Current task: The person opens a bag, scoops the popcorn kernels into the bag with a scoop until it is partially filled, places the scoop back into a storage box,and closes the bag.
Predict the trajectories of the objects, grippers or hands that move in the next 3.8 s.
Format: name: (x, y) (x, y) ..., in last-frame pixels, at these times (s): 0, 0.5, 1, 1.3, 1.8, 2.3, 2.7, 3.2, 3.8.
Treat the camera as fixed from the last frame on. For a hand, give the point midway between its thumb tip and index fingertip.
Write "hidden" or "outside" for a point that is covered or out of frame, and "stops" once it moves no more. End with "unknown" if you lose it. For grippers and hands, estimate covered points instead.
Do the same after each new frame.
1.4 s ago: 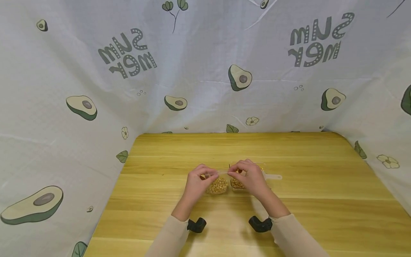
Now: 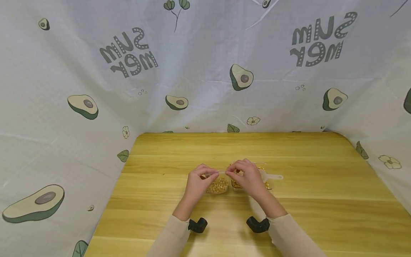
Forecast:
left hand: (227, 174) (227, 174) (226, 174) (225, 174) (222, 175) stops

